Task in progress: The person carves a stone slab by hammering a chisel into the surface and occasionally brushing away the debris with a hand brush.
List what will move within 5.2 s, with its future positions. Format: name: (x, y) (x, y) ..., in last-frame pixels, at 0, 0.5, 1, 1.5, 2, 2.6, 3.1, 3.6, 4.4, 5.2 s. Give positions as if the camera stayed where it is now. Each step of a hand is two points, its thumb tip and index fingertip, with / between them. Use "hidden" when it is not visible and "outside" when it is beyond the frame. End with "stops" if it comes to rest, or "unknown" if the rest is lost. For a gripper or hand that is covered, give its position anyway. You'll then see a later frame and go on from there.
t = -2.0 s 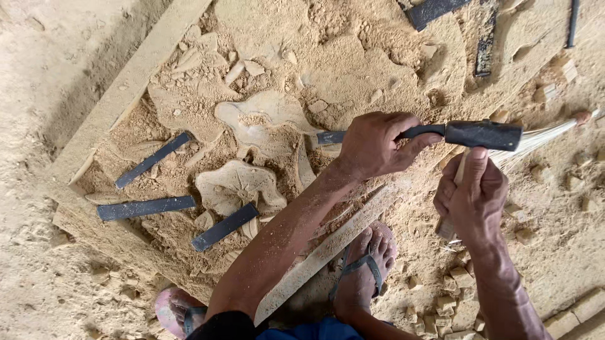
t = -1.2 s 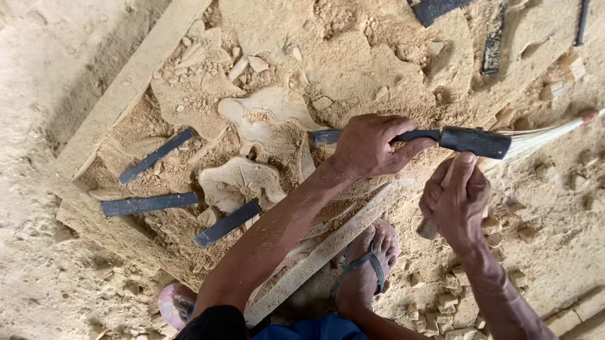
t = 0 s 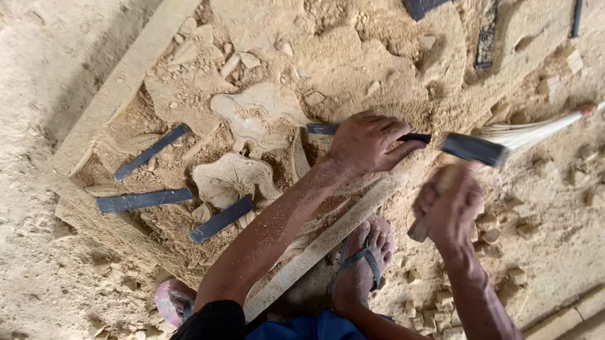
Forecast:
small hammer with wooden handle: (471, 152) (488, 156) (481, 170) (456, 167) (517, 205) (439, 203) (407, 196) (379, 216) (426, 171) (449, 158)
long tapered black chisel: (369, 133) (379, 148) (354, 210) (228, 242) stops
narrow flat steel chisel: (150, 152) (150, 152) (150, 152) (151, 156) (311, 203) (332, 161) (327, 147) (319, 150) (347, 143) (366, 134)
left hand: (420, 151)/(403, 140) (436, 170)/(416, 155) (401, 224)/(377, 227) (192, 151)/(179, 136) (346, 192)/(320, 208) (384, 161)/(363, 185) (385, 173)/(376, 166) (369, 166)/(364, 164) (401, 156)/(395, 143) (418, 137)/(408, 135)
right hand: (473, 173)/(434, 189) (480, 176)/(447, 197) (470, 181)/(446, 213) (432, 185)/(430, 217) (465, 215)/(450, 223) (420, 216)/(422, 234) (399, 215)/(399, 223) (379, 234)/(385, 216) (407, 189)/(409, 199) (431, 171)/(422, 193)

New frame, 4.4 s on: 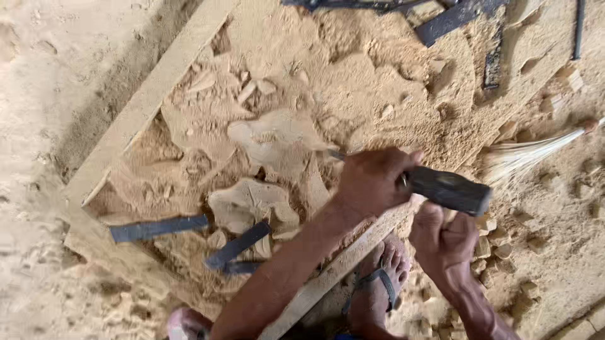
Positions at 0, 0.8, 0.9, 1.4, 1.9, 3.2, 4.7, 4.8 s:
small hammer with wooden handle: (448, 193) (464, 175) (467, 172) (481, 171) (465, 161) (467, 162) (453, 173) (459, 172)
narrow flat steel chisel: (367, 166) (381, 154) (383, 155) (374, 157) (369, 156) (365, 157) stops
left hand: (421, 177)/(414, 165) (434, 155)/(422, 153) (436, 158)/(427, 152) (416, 164)/(413, 158) (412, 164)/(408, 157) (404, 165)/(405, 159) (405, 160)/(409, 157) (408, 159)/(407, 157)
right hand: (430, 211)/(431, 220) (447, 188)/(438, 210) (457, 187)/(441, 207) (476, 187)/(436, 206) (467, 179)/(430, 199) (458, 179)/(427, 200) (459, 187)/(421, 205) (461, 188)/(423, 205)

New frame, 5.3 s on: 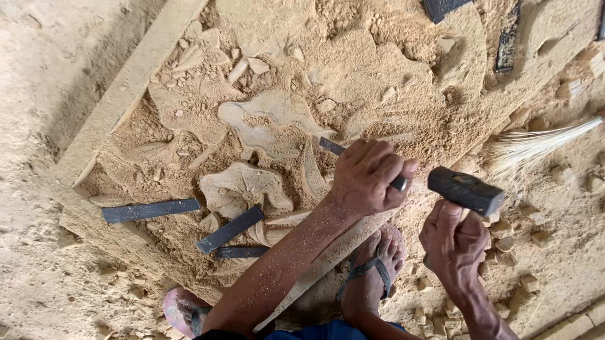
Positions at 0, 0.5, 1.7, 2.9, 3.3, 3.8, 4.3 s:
small hammer with wooden handle: (464, 193) (419, 209) (448, 149) (463, 168) (443, 175) (488, 179) (484, 106)
narrow flat steel chisel: (362, 163) (342, 157) (362, 140) (368, 144) (363, 147) (369, 147) (269, 131)
left hand: (409, 168)/(394, 176) (378, 157)/(369, 172) (408, 149)/(406, 141) (413, 157)/(424, 149) (407, 157)/(414, 153) (400, 150)/(393, 146) (265, 134)/(263, 129)
right hand: (448, 205)/(434, 233) (437, 211)/(450, 221) (452, 168)/(419, 191) (464, 185)/(423, 196) (451, 190)/(409, 199) (466, 198)/(452, 222) (478, 150)/(485, 180)

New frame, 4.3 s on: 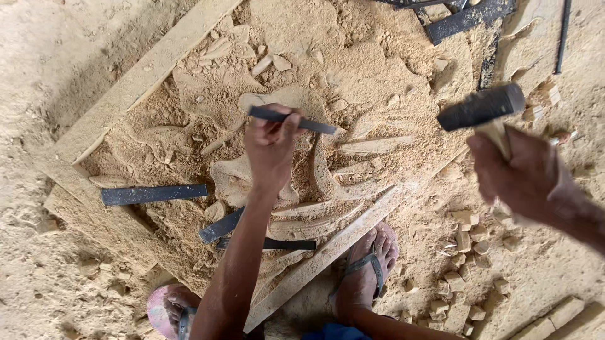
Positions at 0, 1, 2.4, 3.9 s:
small hammer with wooden handle: (482, 110) (391, 64) (435, 129) (443, 88)
narrow flat steel chisel: (292, 120) (341, 123) (190, 161) (190, 161)
short wide flat steel chisel: (223, 226) (223, 226) (237, 171) (330, 130)
left hand: (293, 120)/(291, 116) (342, 115)/(343, 110) (267, 158)/(254, 162) (352, 107)/(356, 124)
right hand: (476, 146)/(481, 173) (400, 92)/(410, 111) (434, 156)/(449, 165) (465, 123)/(448, 137)

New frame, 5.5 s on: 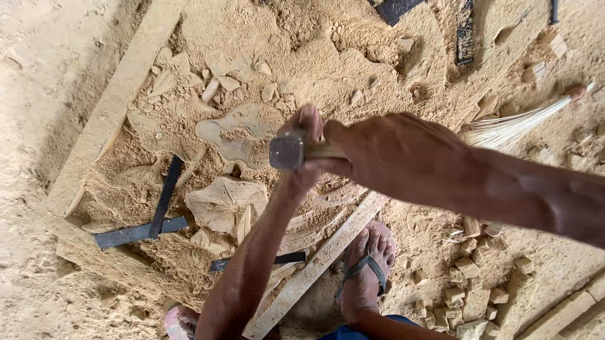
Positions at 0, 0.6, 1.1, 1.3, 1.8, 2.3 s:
small hammer with wooden handle: (293, 151) (285, 126) (290, 153) (294, 156) (357, 131) (351, 129)
narrow flat steel chisel: (165, 196) (165, 196) (165, 196) (165, 196) (165, 196) (172, 180)
short wide flat steel chisel: hidden hidden hidden hidden (229, 229) (207, 283)
left hand: (312, 141)/(305, 131) (304, 128)/(312, 128) (323, 140)/(318, 132) (323, 134)/(323, 142) (249, 237)/(236, 234) (183, 184)/(172, 174)
right hand: (331, 158)/(333, 150) (332, 139)/(314, 115) (316, 173)/(336, 150) (349, 135)/(307, 142) (401, 153)/(359, 150) (367, 158)/(396, 150)

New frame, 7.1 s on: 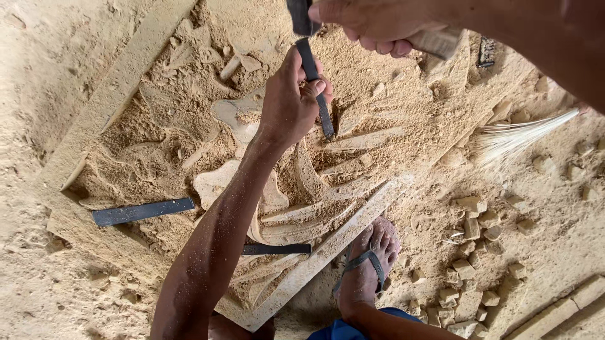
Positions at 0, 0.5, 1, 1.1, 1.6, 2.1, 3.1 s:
small hammer with wooden handle: hidden hidden hidden (308, 10) (374, 51) (391, 83) (348, 130)
narrow flat steel chisel: (315, 88) (322, 89) (321, 95) (301, 74) (289, 136) (312, 132) (301, 140)
left hand: (320, 86)/(318, 73) (328, 84)/(328, 75) (323, 84)/(322, 75) (309, 77)/(304, 69) (300, 129)/(304, 143) (335, 119)/(326, 152) (333, 144)/(333, 134)

